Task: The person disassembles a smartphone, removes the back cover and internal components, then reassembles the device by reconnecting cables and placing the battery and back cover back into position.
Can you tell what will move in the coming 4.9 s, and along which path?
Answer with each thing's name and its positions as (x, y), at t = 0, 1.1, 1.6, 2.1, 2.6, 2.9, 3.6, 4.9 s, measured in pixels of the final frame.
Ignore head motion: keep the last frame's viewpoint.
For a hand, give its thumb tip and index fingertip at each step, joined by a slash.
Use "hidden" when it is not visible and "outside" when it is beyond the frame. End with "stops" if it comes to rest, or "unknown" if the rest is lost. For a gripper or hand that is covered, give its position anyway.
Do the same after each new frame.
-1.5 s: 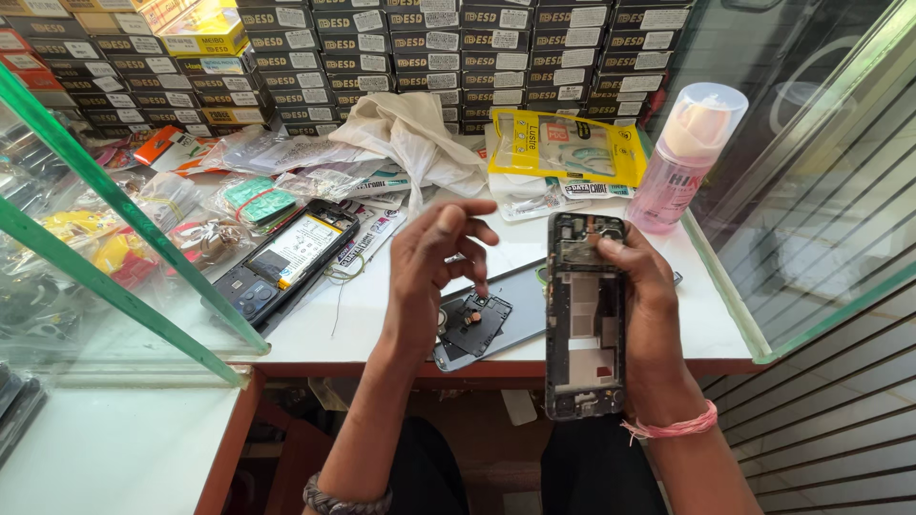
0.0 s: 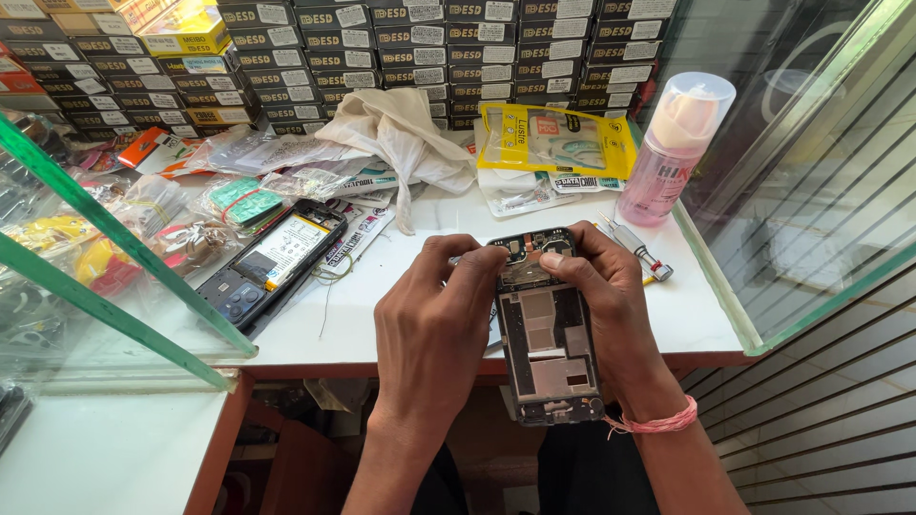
opened smartphone chassis: (547, 328) (547, 333) (546, 347) (544, 346) (538, 349) (538, 352) (528, 350) (522, 344)
left hand: (497, 267)/(495, 250) (513, 274)/(514, 255) (502, 282)/(508, 256) (495, 284)/(504, 261) (493, 294)/(492, 277) (495, 296)/(489, 281) (487, 286)/(488, 272) (479, 267)/(478, 266)
right hand: (551, 254)/(547, 259) (541, 264)/(528, 268) (524, 271)/(526, 268) (521, 281)/(526, 271) (509, 299)/(514, 281) (507, 300)/(512, 283) (521, 295)/(517, 274) (529, 277)/(515, 271)

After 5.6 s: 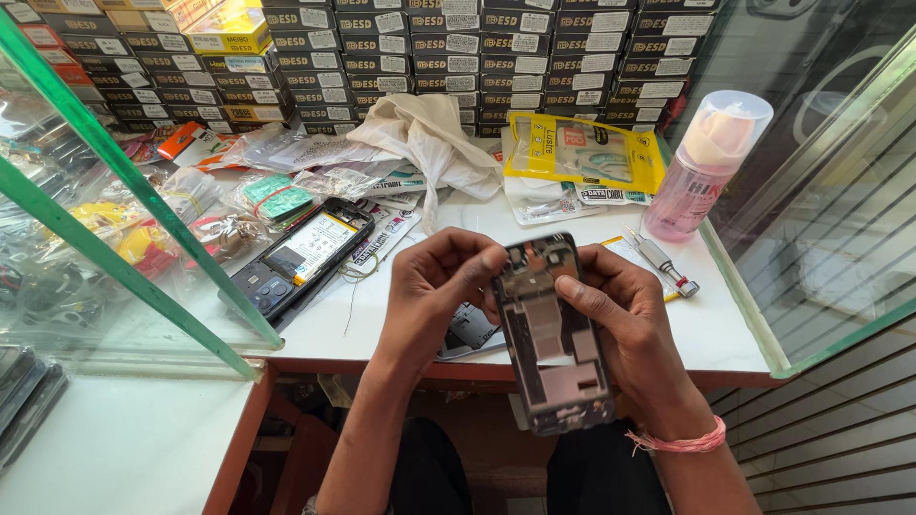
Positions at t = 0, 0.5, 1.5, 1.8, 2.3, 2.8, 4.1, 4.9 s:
opened smartphone chassis: (551, 335) (545, 316) (539, 294) (456, 273) (423, 262) (447, 270) (502, 279) (504, 294)
black plastic motherboard cover: (472, 325) (472, 325) (472, 325) (472, 325) (472, 325) hidden (556, 238) (516, 241)
left hand: (496, 256)/(502, 255) (492, 252)/(498, 237) (495, 258)/(504, 252) (404, 221)/(429, 230) (370, 224)/(400, 220) (396, 222)/(413, 223) (460, 244)/(464, 230) (495, 271)/(476, 232)
right hand: (569, 282)/(551, 271) (558, 283)/(548, 274) (564, 285)/(557, 264) (608, 268)/(572, 258) (704, 256)/(635, 289) (503, 326)/(522, 295) (544, 264)/(578, 260) (530, 252)/(551, 212)

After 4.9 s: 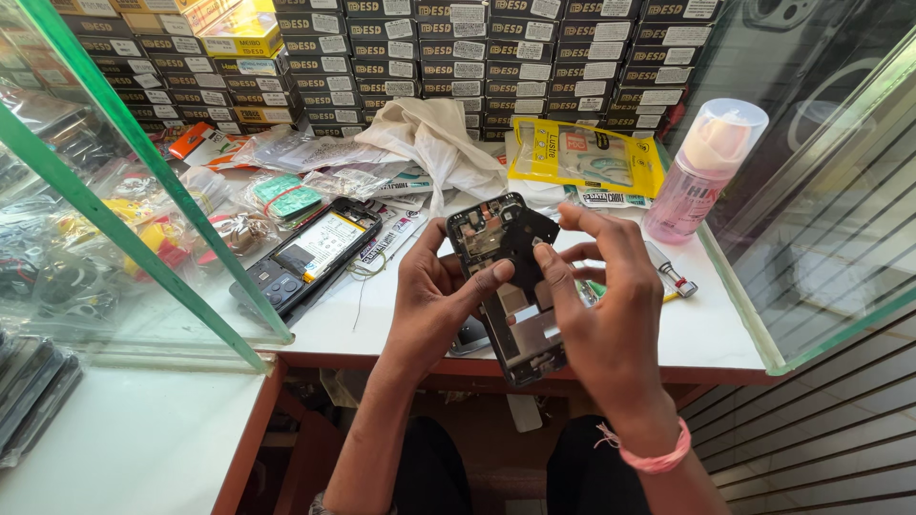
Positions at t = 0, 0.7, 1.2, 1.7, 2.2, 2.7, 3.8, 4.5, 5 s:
opened smartphone chassis: (512, 290) (502, 266) (505, 272) (506, 286) (509, 291) (507, 309) (533, 330) (537, 331) (541, 333)
black plastic motherboard cover: (527, 237) (573, 233) (560, 271) hidden hidden hidden hidden hidden hidden
left hand: (505, 268)/(485, 231) (470, 233)/(463, 222) (472, 235)/(458, 211) (460, 234)/(485, 230) (466, 235)/(492, 231) (476, 244)/(496, 248) (496, 263)/(501, 250) (502, 261)/(508, 257) (505, 261)/(511, 258)
right hand: (540, 250)/(560, 211) (592, 244)/(598, 238) (576, 270)/(598, 232) (499, 273)/(489, 247) (509, 247)/(518, 238) (499, 242)/(505, 234) (520, 265)/(524, 253) (525, 266)/(527, 261) (528, 268)/(530, 261)

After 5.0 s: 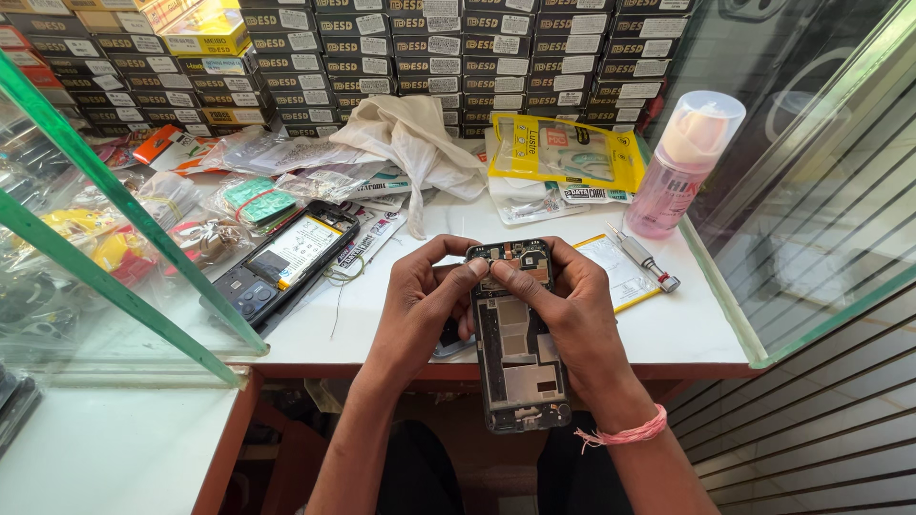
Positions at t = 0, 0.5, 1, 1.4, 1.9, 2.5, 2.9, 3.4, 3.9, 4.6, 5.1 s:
left hand: (479, 264)/(486, 261) (480, 266)/(486, 259) (479, 269)/(487, 261) (477, 267)/(484, 261) (476, 271)/(496, 263) (477, 270)/(497, 265) (486, 273)/(496, 266) (487, 277)/(499, 264) (486, 273)/(496, 265) (490, 276)/(490, 280) (483, 274)/(496, 270)

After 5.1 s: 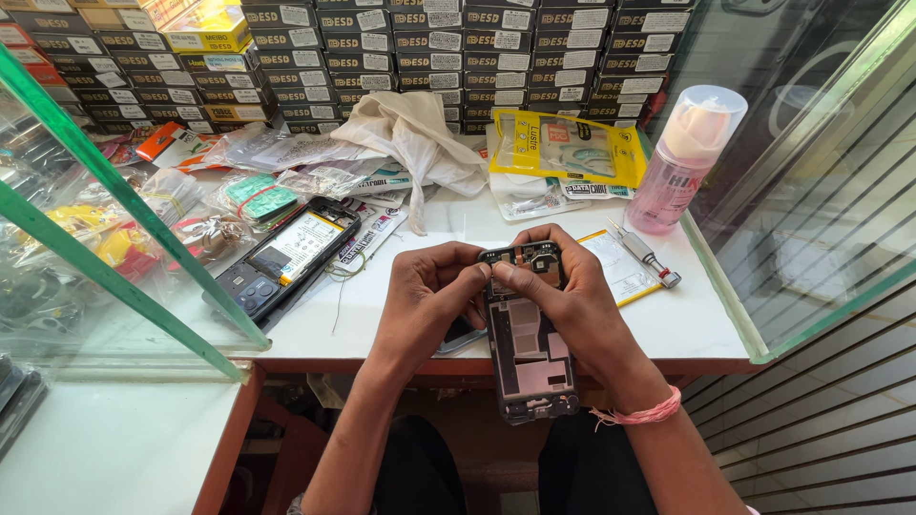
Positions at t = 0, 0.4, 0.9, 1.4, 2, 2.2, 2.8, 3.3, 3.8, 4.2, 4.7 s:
opened smartphone chassis: (528, 332) (528, 332) (523, 331) (504, 292) (448, 233) (434, 210) (446, 216) (451, 216) (438, 211) (442, 214) (446, 216)
black plastic motherboard cover: hidden hidden hidden hidden (536, 275) (535, 272) (548, 241) (557, 244) (557, 247) (578, 231) (593, 236)
left hand: (485, 269)/(497, 265) (487, 273)/(498, 264) (485, 264)/(492, 262) (428, 234)/(444, 233) (361, 219)/(379, 216) (350, 219)/(370, 214) (368, 223)/(373, 209) (401, 228)/(386, 206) (377, 224)/(371, 204) (381, 226)/(374, 205) (387, 228)/(377, 205)
right hand: (503, 271)/(511, 255) (533, 262)/(514, 251) (546, 257)/(514, 252) (595, 235)/(556, 231) (568, 251)/(572, 234) (518, 295)/(550, 255) (560, 242)/(564, 233) (550, 267)/(553, 251) (562, 251)/(581, 225) (561, 243)/(573, 208) (580, 240)/(592, 235)

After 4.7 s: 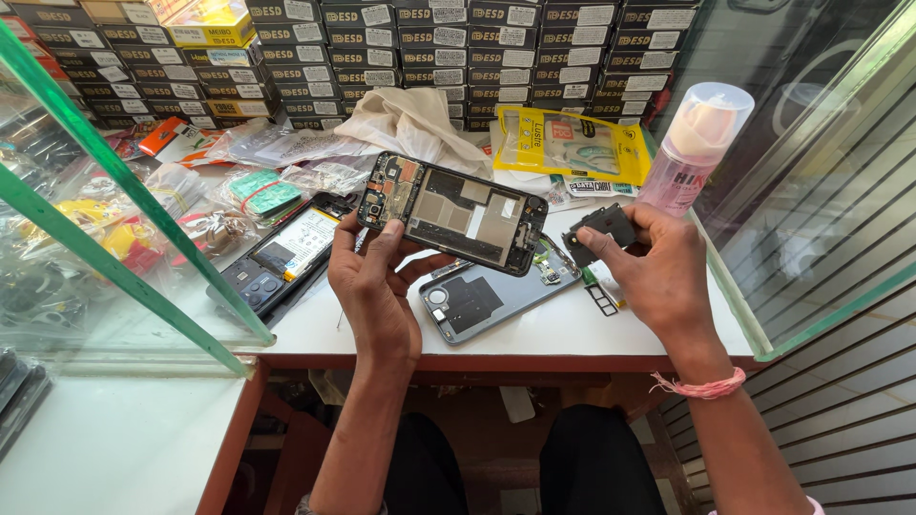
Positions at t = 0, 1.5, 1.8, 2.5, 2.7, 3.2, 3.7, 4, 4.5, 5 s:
opened smartphone chassis: (452, 213) (596, 214) (590, 240) (543, 318) (537, 322) (528, 333) (530, 324) stops
gray phone back cover: (499, 289) (499, 289) (510, 283) (463, 253) (465, 253) (461, 246) (479, 234) (494, 239) (458, 188) (505, 192)
small circuit board with green cable: (547, 265) (547, 265) (547, 265) (497, 236) (502, 237) (497, 232) (522, 226) (547, 270) stops
left hand: (393, 224)/(383, 201) (436, 249)/(443, 221) (530, 313)/(505, 240) (483, 287)/(457, 229) (488, 290)/(461, 228) (475, 284)/(455, 224) (480, 252)/(489, 172) (489, 232)/(505, 204) (416, 163)/(409, 130) (504, 166)/(526, 156)
right hand: (585, 238)/(597, 233) (619, 267)/(602, 204) (618, 303)/(605, 227) (557, 367)/(552, 281) (549, 376)/(537, 287) (540, 381)/(531, 289) (565, 330)/(569, 260) (609, 291)/(605, 247) (599, 286)/(586, 252) (577, 292)/(567, 261)

